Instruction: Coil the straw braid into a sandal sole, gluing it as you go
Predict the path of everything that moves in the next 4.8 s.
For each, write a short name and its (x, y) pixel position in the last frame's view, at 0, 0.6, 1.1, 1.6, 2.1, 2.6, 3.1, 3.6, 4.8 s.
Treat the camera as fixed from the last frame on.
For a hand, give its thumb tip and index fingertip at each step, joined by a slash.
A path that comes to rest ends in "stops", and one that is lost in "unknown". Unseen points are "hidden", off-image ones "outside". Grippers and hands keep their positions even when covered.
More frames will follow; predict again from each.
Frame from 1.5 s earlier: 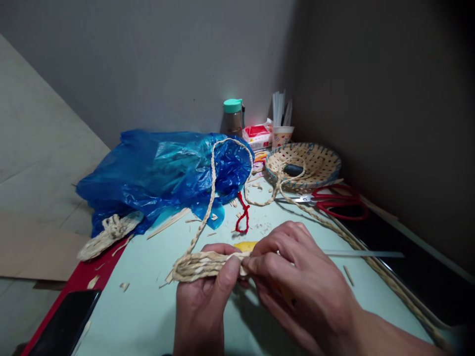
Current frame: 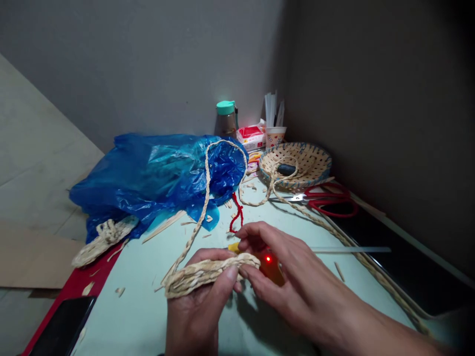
coiled straw sandal sole: (212, 272) (215, 269) (208, 259) (205, 258) (208, 262) (208, 263) (208, 256) stops
left hand: (235, 259)/(234, 259) (242, 260)/(222, 242) (231, 252)/(213, 237) (228, 252)/(208, 246) (240, 265)/(223, 249) (243, 264)/(228, 253) (217, 244)/(226, 240) (225, 252)/(226, 244) (219, 249)/(219, 242)
right hand: (246, 259)/(237, 250) (245, 265)/(245, 275) (235, 278)/(229, 251) (236, 273)/(229, 271) (243, 269)/(245, 271) (238, 271)/(243, 278) (241, 257)/(239, 257) (249, 269)/(235, 269) (266, 204)/(265, 210)

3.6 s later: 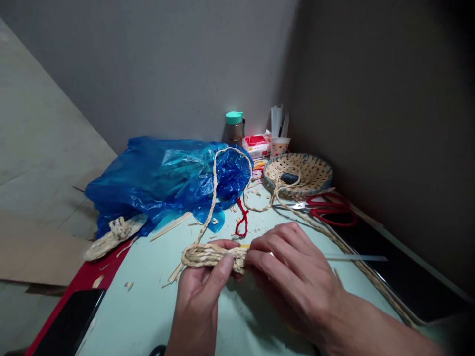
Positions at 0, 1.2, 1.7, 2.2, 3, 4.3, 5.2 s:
coiled straw sandal sole: (220, 257) (218, 254) (220, 255) (222, 262) (221, 265) (230, 251) (231, 250)
left hand: (236, 250)/(235, 243) (230, 246)/(229, 241) (233, 246)/(233, 242) (250, 258)/(239, 250) (247, 260)/(235, 256) (245, 257)/(224, 239) (241, 254)/(225, 232)
right hand: (257, 266)/(243, 266) (272, 209)/(270, 215) (260, 244)/(255, 253) (259, 254)/(253, 265) (249, 264)/(242, 267) (261, 260)/(256, 259) (258, 258)/(254, 257)

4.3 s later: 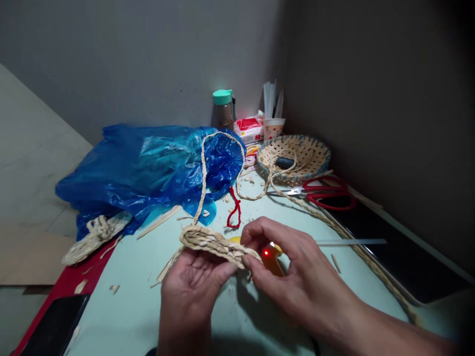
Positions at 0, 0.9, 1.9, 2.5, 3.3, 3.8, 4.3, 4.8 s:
coiled straw sandal sole: (220, 247) (220, 247) (223, 249) (214, 249) (213, 249) (216, 250) (215, 251) (208, 248)
left hand: (236, 253)/(215, 234) (231, 252)/(214, 226) (243, 253)/(221, 233) (238, 254)/(224, 243) (239, 255)/(226, 239) (242, 254)/(224, 234) (233, 251)/(222, 239) (222, 247)/(217, 234)
right hand: (254, 255)/(248, 255) (251, 254)/(246, 253) (248, 263)/(240, 252) (235, 274)/(235, 263) (235, 262)/(229, 258) (241, 250)/(230, 259) (242, 248)/(221, 256) (238, 276)/(218, 241)

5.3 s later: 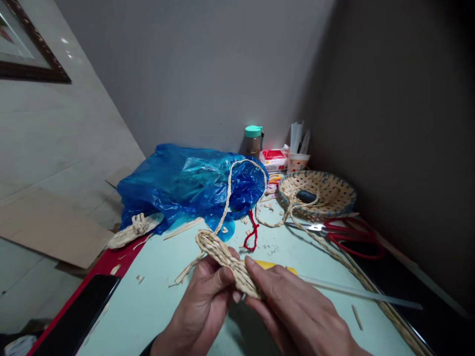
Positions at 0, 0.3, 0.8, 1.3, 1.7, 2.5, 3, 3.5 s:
coiled straw sandal sole: (229, 262) (229, 263) (231, 263) (235, 254) (233, 271) (251, 269) (256, 261) (257, 256)
left hand: (241, 265)/(237, 262) (240, 263)/(237, 259) (243, 264)/(242, 264) (225, 241)/(237, 246) (222, 240)/(233, 247) (242, 255)/(254, 256) (253, 270)/(248, 262) (254, 283)/(252, 254)
right hand: (257, 301)/(253, 263) (258, 299)/(250, 257) (258, 278)/(255, 308) (254, 264)/(251, 301) (249, 272)/(243, 295) (243, 276)/(257, 285) (251, 269)/(262, 279) (252, 266)/(260, 277)

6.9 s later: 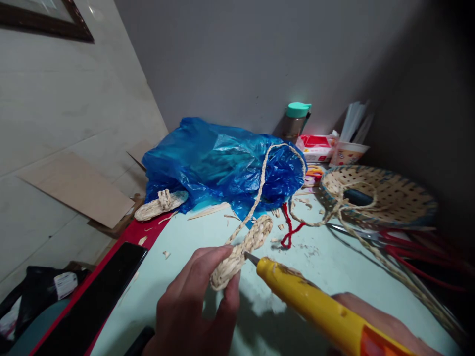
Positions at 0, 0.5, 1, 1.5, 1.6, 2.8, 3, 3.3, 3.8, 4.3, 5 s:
coiled straw sandal sole: (240, 254) (240, 254) (237, 257) (217, 239) (225, 248) (283, 332) (283, 335) (285, 340) (285, 344) (285, 341) (286, 308)
yellow hot glue gun: hidden hidden (325, 269) (309, 262) (306, 268) (287, 278) stops
left hand: (227, 268)/(229, 249) (225, 270)/(229, 250) (222, 273)/(226, 258) (203, 255)/(198, 238) (208, 261)/(203, 242) (264, 326)/(280, 319) (263, 328)/(281, 325) (262, 328)/(283, 327) (265, 333)/(282, 330) (272, 335)/(288, 328) (262, 288)/(267, 301)

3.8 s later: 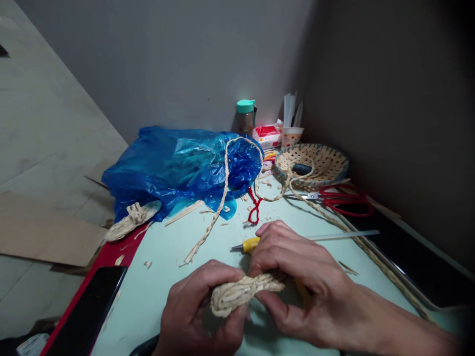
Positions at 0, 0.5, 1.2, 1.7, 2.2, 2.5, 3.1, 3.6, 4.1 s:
coiled straw sandal sole: (247, 290) (247, 288) (250, 266) (248, 272) (245, 282) (246, 280) (245, 279) (242, 277) (241, 280)
left hand: (235, 291)/(242, 280) (240, 290)/(246, 277) (230, 258)/(237, 268) (232, 257)/(241, 264) (240, 264)/(231, 255) (232, 256)/(235, 252) (239, 260)/(236, 253) (232, 257)/(229, 250) (238, 263)/(234, 257)
right hand: (257, 292)/(255, 283) (255, 292)/(254, 281) (254, 271)/(254, 268) (250, 270)/(249, 271) (250, 285)/(247, 285) (250, 283)/(247, 283) (250, 281)/(247, 281) (244, 282)/(238, 273) (245, 281)/(241, 279)

